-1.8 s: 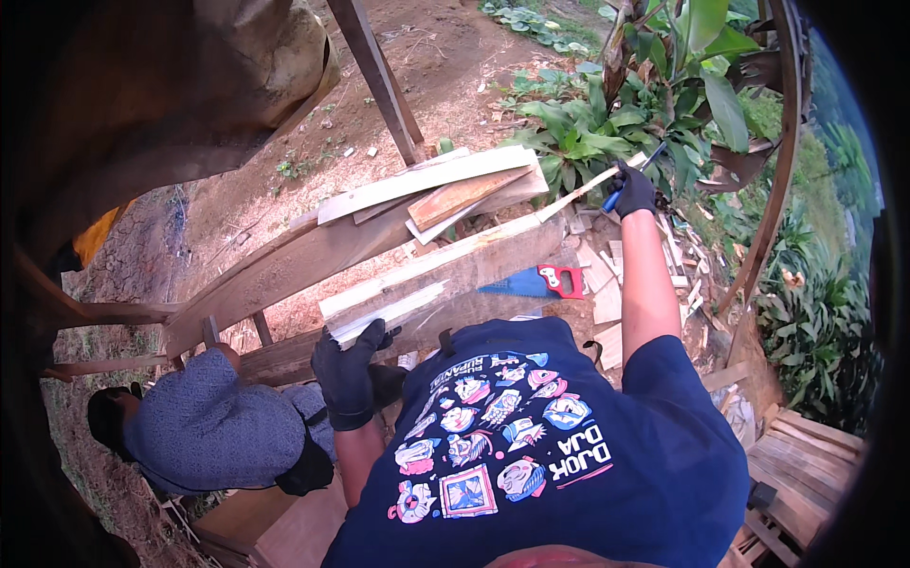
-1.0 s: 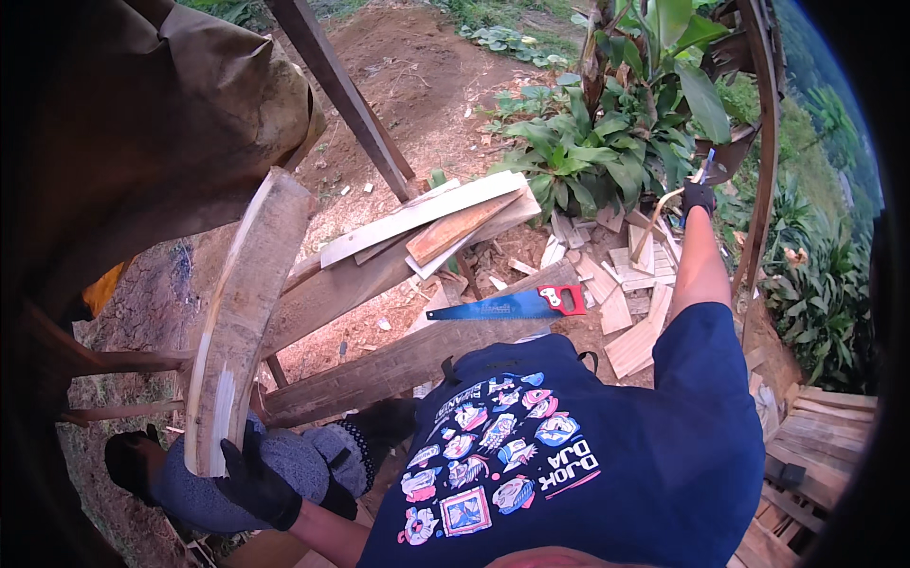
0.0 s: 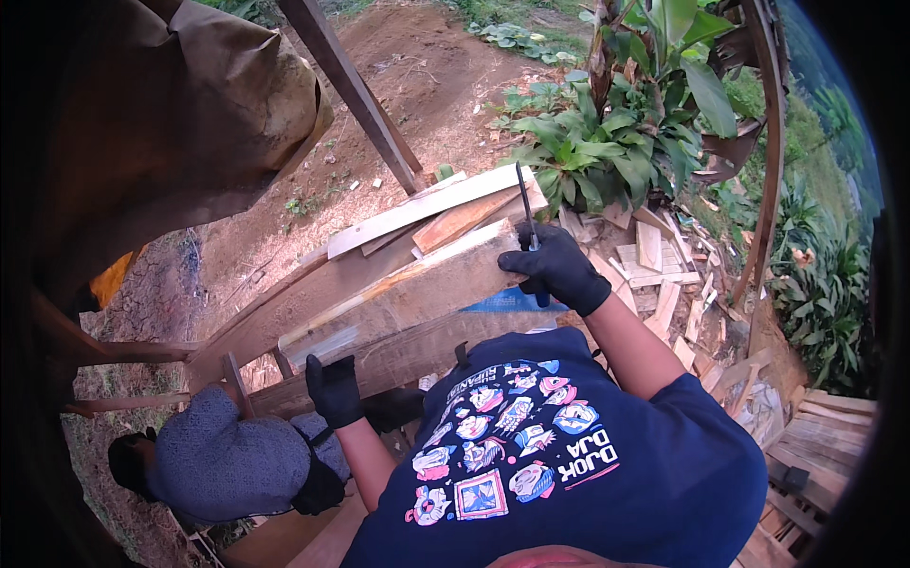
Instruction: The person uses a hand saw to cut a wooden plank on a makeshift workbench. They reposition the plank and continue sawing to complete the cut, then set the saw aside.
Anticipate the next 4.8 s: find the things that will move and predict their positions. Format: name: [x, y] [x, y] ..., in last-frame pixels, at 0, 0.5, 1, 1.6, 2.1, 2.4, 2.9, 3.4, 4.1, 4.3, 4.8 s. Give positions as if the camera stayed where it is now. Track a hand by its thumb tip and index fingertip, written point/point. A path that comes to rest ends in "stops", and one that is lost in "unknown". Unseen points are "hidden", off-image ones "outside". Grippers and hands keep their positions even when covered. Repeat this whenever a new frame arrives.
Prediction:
short pale wooden plank: [401, 298] [398, 325] [487, 317] [486, 322] [482, 321] [484, 325] [483, 324] [484, 322] [489, 330] [485, 323] [485, 323]
blue-handled knife: [532, 234] [516, 256] [565, 290] [563, 309] [554, 314] [554, 319] [543, 307] [543, 308] [539, 308] [541, 307] [553, 302]
left hand: [306, 362]/[309, 339] [359, 340]/[379, 316] [428, 386]/[430, 391] [453, 365]/[446, 362] [551, 299]/[559, 312] [550, 304]/[555, 314] [548, 304]/[554, 313] [546, 305]/[553, 310] [545, 317]/[543, 316] [528, 318]/[534, 330] [414, 351]/[404, 343]
right hand: [504, 260]/[506, 250] [491, 280]/[501, 274] [546, 287]/[550, 293] [558, 326]/[564, 309] [553, 334]/[559, 310] [557, 333]/[554, 310] [552, 326]/[548, 305] [553, 329]/[549, 311] [546, 326]/[544, 307] [548, 320]/[550, 305] [561, 316]/[561, 297]

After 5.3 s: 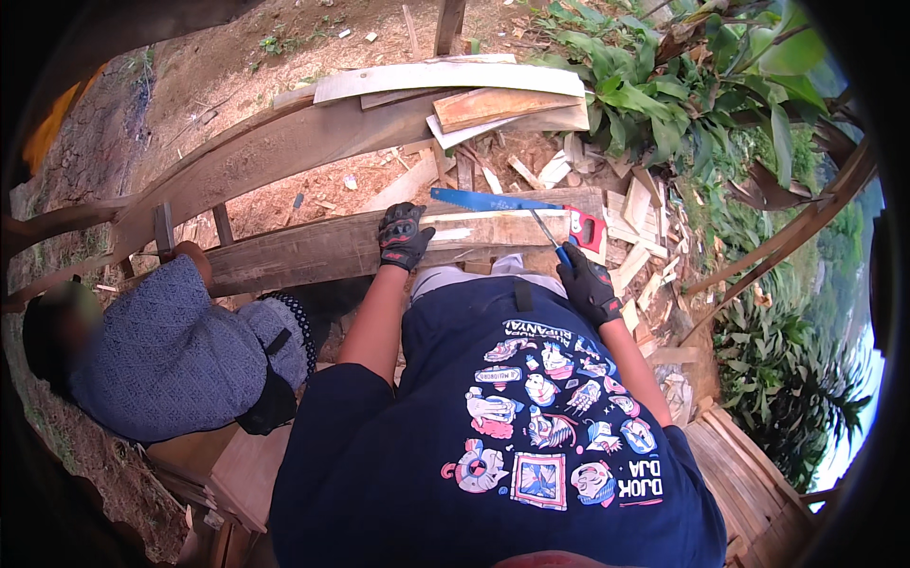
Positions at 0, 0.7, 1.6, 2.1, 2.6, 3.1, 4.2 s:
short pale wooden plank: [483, 230] [482, 228] [497, 231] [498, 228] [510, 231] [516, 231] [490, 230]
blue-handled knife: [556, 246] [533, 246] [535, 251] stops
left hand: [432, 232]/[423, 212] [452, 215]/[440, 215] [532, 224]/[531, 205] [533, 217]/[523, 210] [560, 205]/[552, 212] [564, 220]/[554, 196] [376, 236]/[366, 228]
right hand: [562, 267]/[566, 246] [543, 265]/[538, 252] [544, 271]/[536, 253] [548, 271]/[540, 257] [546, 270]/[537, 257] [546, 267]/[538, 253] [554, 267]/[546, 256]

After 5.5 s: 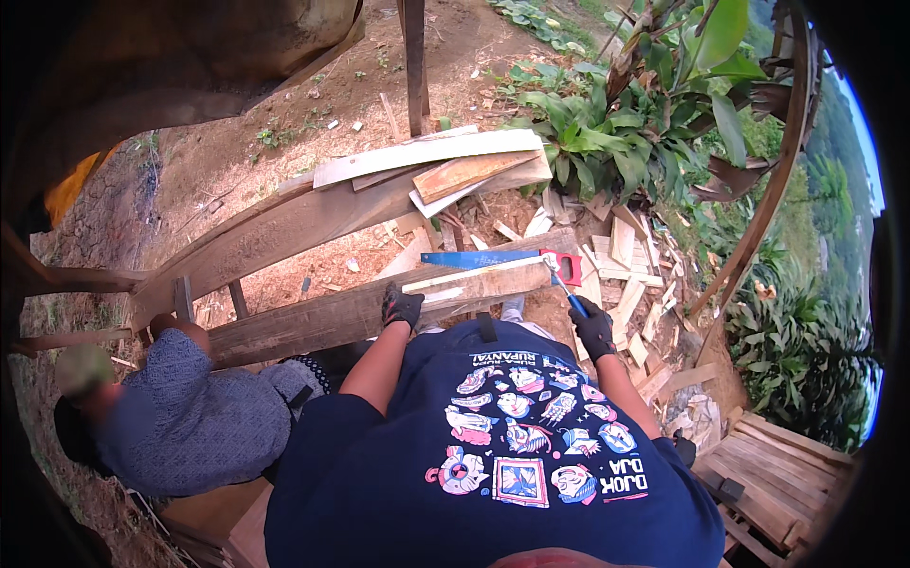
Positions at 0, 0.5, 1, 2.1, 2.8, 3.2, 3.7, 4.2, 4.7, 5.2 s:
short pale wooden plank: [476, 287] [480, 284] [480, 284] [467, 161] [501, 160] [459, 197] [429, 245] [465, 220] [546, 195] [457, 169]
blue-handled knife: [572, 298] [579, 304] [573, 305] [573, 302] [516, 285] [484, 281] [447, 284] stops
small wood splinter: hidden hidden hidden hidden hidden hidden [438, 274] [467, 258] [534, 251] [634, 217]
left hand: [423, 297]/[391, 285] [439, 292]/[400, 280] [425, 297]/[406, 283] [407, 181]/[398, 182] [449, 178]/[452, 180] [390, 262]/[388, 255] [376, 311]/[382, 297] [395, 288]/[396, 276] [426, 248]/[436, 231] [369, 246]/[372, 236]
right hand: [571, 312]/[577, 299] [581, 317]/[589, 309] [570, 316]/[575, 310] [572, 312]/[577, 305] [521, 296]/[506, 283] [496, 281]/[499, 274] [463, 288]/[454, 280] [482, 237]/[470, 258] [531, 220]/[525, 238] [639, 194]/[639, 215]

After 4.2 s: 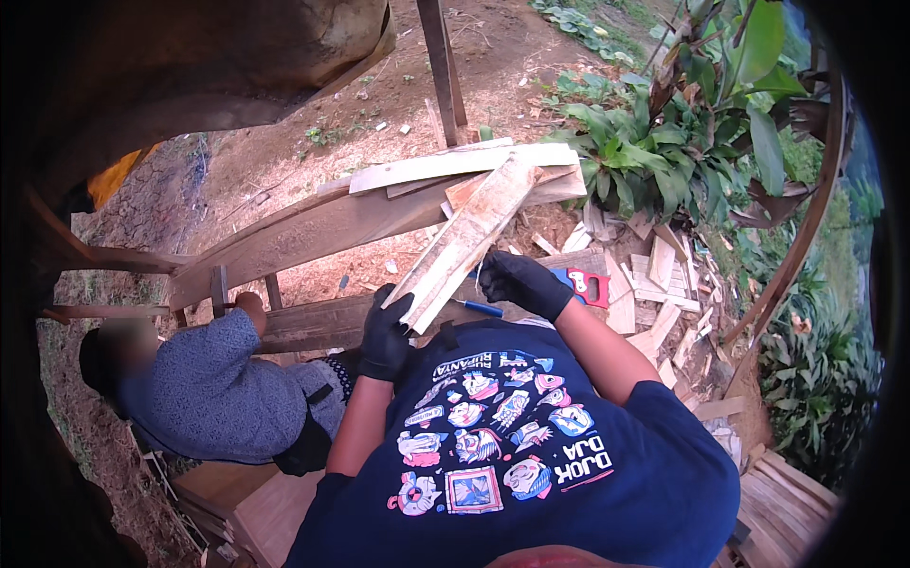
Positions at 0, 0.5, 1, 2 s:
short pale wooden plank: [466, 241] [540, 216] [451, 193] [597, 256]
small wood splinter: [479, 274] [542, 272] [653, 239] hidden
left hand: [407, 300]/[409, 288] [436, 264]/[449, 247] [383, 259]/[389, 249] [472, 237]/[452, 209]
right hand: [495, 254]/[483, 274] [540, 241]/[535, 259] [659, 215]/[659, 237] [614, 251]/[604, 244]

